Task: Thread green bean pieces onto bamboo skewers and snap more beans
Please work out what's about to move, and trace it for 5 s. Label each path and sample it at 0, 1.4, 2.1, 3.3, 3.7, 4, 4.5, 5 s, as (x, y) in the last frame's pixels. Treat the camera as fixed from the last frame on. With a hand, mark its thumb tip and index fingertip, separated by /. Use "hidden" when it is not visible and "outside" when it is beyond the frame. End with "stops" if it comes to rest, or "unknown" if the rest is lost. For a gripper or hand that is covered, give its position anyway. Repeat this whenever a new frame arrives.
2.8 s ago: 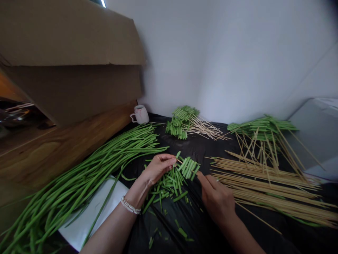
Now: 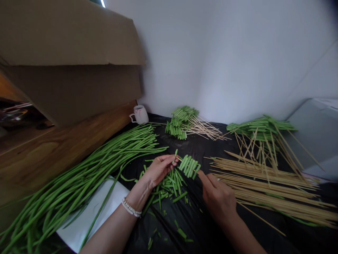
bamboo skewer with green beans: (198, 172) (205, 168) (201, 170) (198, 172) (196, 174) (195, 173) (202, 152) (199, 163)
green bean piece: hidden hidden (176, 155) (174, 156) (178, 162) (177, 160) (182, 135) (178, 150)
left hand: (177, 158)/(180, 158) (169, 174)/(174, 172) (176, 159)/(178, 155) (176, 157)/(176, 156) (178, 164)/(178, 163) (179, 163)/(177, 162) (165, 153)/(166, 152) (170, 165)/(169, 159)
right hand: (206, 180)/(198, 172) (211, 175)/(205, 167) (208, 177)/(202, 169) (206, 179)/(198, 171) (204, 182)/(196, 173) (204, 180)/(196, 171) (217, 171)/(214, 162) (210, 172)/(207, 165)

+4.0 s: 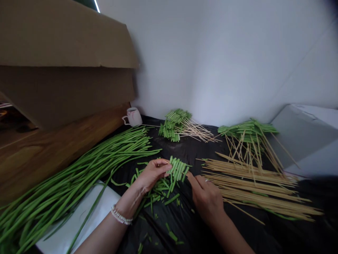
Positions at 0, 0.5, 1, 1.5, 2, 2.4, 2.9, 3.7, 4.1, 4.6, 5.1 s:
bamboo skewer with green beans: (188, 175) (195, 154) (192, 165) (191, 165) (189, 167) (188, 168) (187, 168) (187, 169) (186, 170) (193, 166) (192, 166)
green bean piece: (170, 163) (175, 137) (171, 152) (171, 153) (169, 155) (167, 156) (166, 156) (166, 157) (165, 158) (174, 154) (173, 155)
green bean piece: hidden hidden hidden (163, 163) (160, 153) (161, 152) (161, 152) (162, 154) (162, 155) (172, 153) (170, 153)
left hand: (173, 165)/(170, 165) (159, 155)/(160, 154) (164, 167)/(163, 161) (164, 167)/(165, 160) (163, 156)/(163, 152) (162, 155)/(162, 152) (161, 154)/(161, 151) (162, 156)/(162, 153) (162, 157)/(160, 154) (163, 158)/(164, 155) (164, 165)/(165, 162)
right hand: (196, 181)/(189, 173) (209, 172)/(206, 164) (202, 174)/(200, 167) (202, 174)/(199, 167) (203, 177)/(196, 168) (204, 179)/(195, 170) (204, 179)/(195, 171) (202, 180)/(194, 171) (203, 181)/(193, 172) (206, 176)/(199, 167) (205, 176)/(198, 167)

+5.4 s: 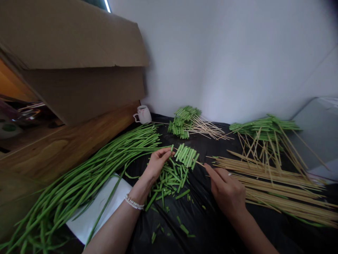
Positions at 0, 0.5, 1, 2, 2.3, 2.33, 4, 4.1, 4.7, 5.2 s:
bamboo skewer with green beans: (200, 164) (198, 165) (196, 167) (199, 171) (199, 168) (199, 168) (270, 138) (270, 138) hidden hidden
green bean piece: (180, 152) (178, 154) (178, 156) (181, 160) (182, 160) (182, 159) hidden hidden hidden hidden
green bean piece: (178, 150) (176, 153) (176, 155) (178, 158) (179, 158) (179, 157) hidden hidden hidden hidden
green bean piece: (172, 150) (171, 150) (173, 153) (176, 158) (177, 156) (176, 155) hidden hidden hidden hidden
left hand: (173, 152)/(174, 149) (173, 152)/(171, 148) (175, 155)/(173, 151) (177, 157)/(177, 157) (180, 159)/(178, 160) (179, 158)/(177, 159) (165, 146)/(167, 145) (171, 149)/(173, 149) (189, 177)/(184, 174) (188, 177)/(186, 175)
right hand: (214, 174)/(206, 165) (212, 175)/(204, 166) (211, 176)/(202, 168) (210, 178)/(200, 169) (210, 178)/(200, 167) (211, 177)/(201, 166) (267, 155)/(285, 150) (263, 155)/(284, 147) (227, 176)/(225, 178) (216, 173)/(216, 177)

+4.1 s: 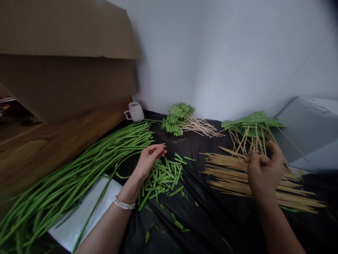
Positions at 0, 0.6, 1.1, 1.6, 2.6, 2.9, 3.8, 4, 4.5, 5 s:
bamboo skewer: hidden hidden (222, 176) (208, 177) (216, 180) (216, 181) (214, 189) (212, 186) (221, 177) (215, 178)
green bean piece: hidden hidden (181, 174) (178, 159) (181, 158) (180, 158) (182, 164) (187, 172) (197, 159) (191, 164)
green bean piece: hidden hidden hidden hidden hidden hidden hidden hidden (182, 182) (177, 159)
left hand: (163, 147)/(165, 147) (181, 175)/(177, 172) (180, 174)/(179, 173) (178, 160)/(179, 157) (180, 162)/(180, 158) (181, 162)/(180, 158) (183, 169)/(181, 165) (189, 176)/(187, 171) (185, 185)/(181, 183) (178, 159)/(179, 156)
right hand: (250, 151)/(268, 143) (217, 172)/(216, 174) (208, 169)/(208, 173) (200, 175)/(192, 166) (201, 173)/(193, 164) (201, 174)/(194, 164) (197, 177)/(191, 169) (194, 178)/(189, 170) (208, 167)/(204, 159) (204, 172)/(198, 163)

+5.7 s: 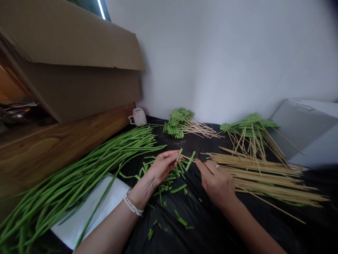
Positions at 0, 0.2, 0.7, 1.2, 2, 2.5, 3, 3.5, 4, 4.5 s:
bamboo skewer: (215, 173) (216, 173) (217, 175) (216, 176) (209, 174) (209, 169) (209, 169) (209, 170) (210, 172) (211, 173)
green bean piece: (179, 155) (179, 154) (180, 156) (180, 155) (185, 162) (193, 161) stops
green bean piece: hidden hidden hidden hidden hidden hidden (177, 159) (174, 151) stops
left hand: (180, 155)/(181, 152) (180, 154)/(180, 152) (182, 155)/(182, 154) (181, 156)/(181, 156) (187, 162)/(186, 164) (177, 166)/(176, 167) (178, 159)/(179, 159) (176, 152)/(176, 151) (176, 152)/(175, 151) (177, 152)/(178, 152)

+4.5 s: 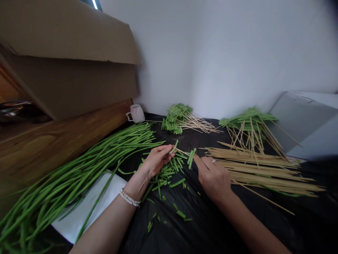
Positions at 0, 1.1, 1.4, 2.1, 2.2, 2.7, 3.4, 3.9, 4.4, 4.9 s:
green bean piece: (174, 147) (183, 155) (183, 154) (191, 152) (191, 152) (189, 154) stops
left hand: (174, 147)/(175, 147) (182, 156)/(181, 157) (184, 158)/(183, 158) (181, 164)/(182, 163) (180, 164)/(180, 164) (176, 149)/(175, 146) (176, 149)/(177, 146) (175, 149)/(176, 146) stops

